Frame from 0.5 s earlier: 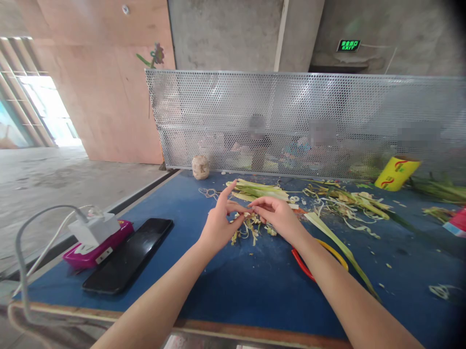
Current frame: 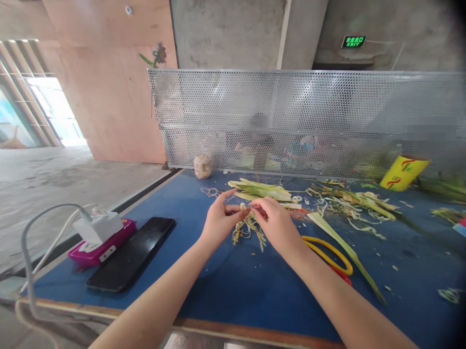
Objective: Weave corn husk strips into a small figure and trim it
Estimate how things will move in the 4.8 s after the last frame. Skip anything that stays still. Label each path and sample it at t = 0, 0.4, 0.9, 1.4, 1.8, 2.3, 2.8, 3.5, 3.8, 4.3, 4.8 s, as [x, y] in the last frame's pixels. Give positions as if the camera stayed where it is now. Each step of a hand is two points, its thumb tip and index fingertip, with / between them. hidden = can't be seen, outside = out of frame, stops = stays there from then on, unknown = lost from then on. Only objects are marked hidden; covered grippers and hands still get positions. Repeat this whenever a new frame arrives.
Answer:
left hand: [250, 210]/[237, 192] [249, 210]/[238, 194] [245, 208]/[223, 178] [245, 209]/[215, 180] [243, 208]/[218, 189] [245, 210]/[226, 193] [247, 210]/[232, 191] [245, 214]/[234, 197] [243, 214]/[230, 195] [246, 212]/[231, 196] [243, 207]/[230, 192]
right hand: [255, 209]/[249, 207] [256, 209]/[249, 209] [254, 207]/[253, 207] [258, 206]/[253, 206] [245, 219]/[240, 219] [248, 216]/[245, 220] [251, 212]/[252, 216] [256, 211]/[248, 209] [245, 227]/[242, 219] [248, 220]/[246, 222] [255, 210]/[254, 214]

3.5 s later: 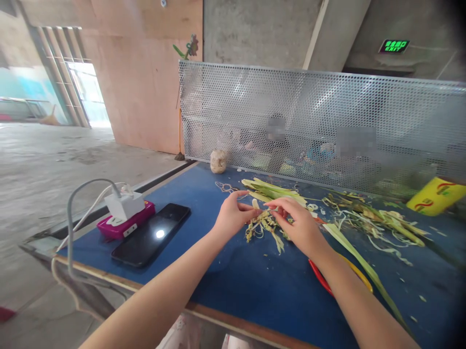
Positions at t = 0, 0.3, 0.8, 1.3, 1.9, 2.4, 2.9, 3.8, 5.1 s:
right hand: [274, 211]/[265, 208] [261, 225]/[259, 217] [265, 218]/[262, 221] [273, 210]/[272, 213] [278, 206]/[272, 203] [271, 214]/[264, 211] [256, 224]/[262, 221] [271, 216]/[270, 220] [271, 212]/[268, 210]

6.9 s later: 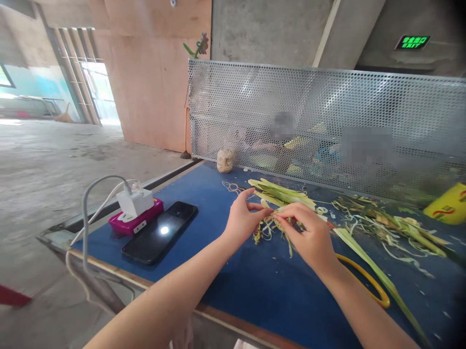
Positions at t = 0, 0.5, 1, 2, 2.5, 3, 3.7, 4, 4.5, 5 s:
woven corn husk figure: [272, 223] [277, 223] [281, 220] [277, 229] [275, 226] [273, 232] [278, 230] [278, 229] stops
left hand: [273, 211]/[256, 190] [274, 213]/[260, 191] [280, 212]/[263, 188] [278, 217]/[255, 194] [274, 210]/[253, 197] [273, 215]/[252, 201] [279, 216]/[264, 198] [279, 213]/[263, 187] [275, 212]/[264, 187] [279, 212]/[267, 187]
right hand: [278, 217]/[277, 221] [282, 212]/[280, 213] [290, 209]/[289, 210] [282, 218]/[275, 208] [282, 219]/[275, 212] [281, 226]/[273, 229] [280, 220]/[273, 208] [281, 218]/[278, 208] [281, 220]/[275, 209] [282, 216]/[280, 205]

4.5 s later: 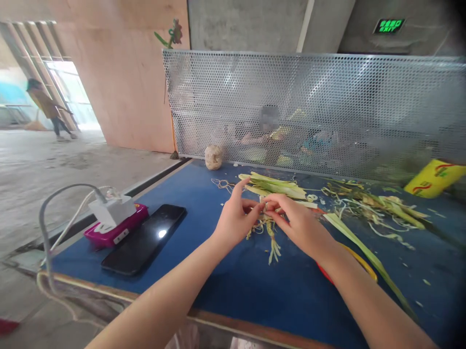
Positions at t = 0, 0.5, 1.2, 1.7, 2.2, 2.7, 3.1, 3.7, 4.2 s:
woven corn husk figure: [267, 222] [265, 222] [265, 224] [267, 227] [269, 226] [265, 236] [266, 229] stops
left hand: [263, 206]/[252, 181] [267, 206]/[255, 181] [268, 214]/[262, 172] [267, 214]/[275, 181] [264, 216]/[278, 184] [265, 218]/[285, 191] [265, 218]/[273, 185] [262, 219]/[268, 187] [260, 222]/[272, 192]

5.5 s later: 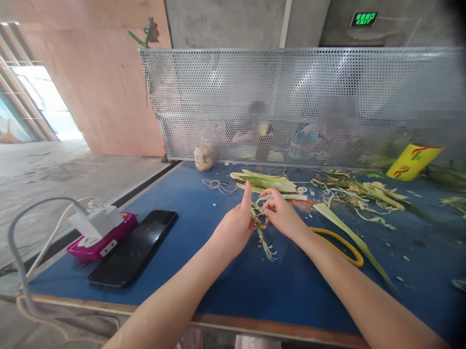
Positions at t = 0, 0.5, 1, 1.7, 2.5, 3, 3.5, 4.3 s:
woven corn husk figure: [259, 223] [253, 221] [258, 218] [256, 219] [255, 219] [250, 220] [251, 223] [252, 214]
left hand: [246, 223]/[248, 184] [247, 216]/[248, 187] [250, 207]/[245, 189] [260, 219]/[251, 196] [257, 212]/[245, 190] [251, 213]/[243, 195] [246, 220]/[247, 191] [228, 202]/[217, 173]
right hand: [265, 211]/[261, 199] [254, 210]/[255, 216] [258, 206]/[261, 212] [255, 209]/[262, 213] [254, 205]/[259, 210] [251, 217]/[261, 222] [253, 217]/[256, 226] [267, 208]/[270, 217]

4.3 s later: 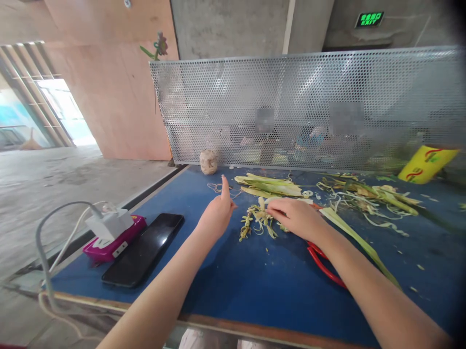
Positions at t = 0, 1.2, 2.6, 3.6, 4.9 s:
woven corn husk figure: [258, 217] [255, 220] [259, 221] [267, 230] [260, 231]
left hand: [234, 205]/[223, 177] [256, 208]/[239, 187] [258, 221]/[244, 194] [256, 226]/[268, 196] [256, 225]/[267, 201]
right hand: [273, 211]/[276, 221] [254, 220]/[256, 218] [259, 217]/[259, 214] [263, 215]/[261, 225] [260, 221]/[254, 221]

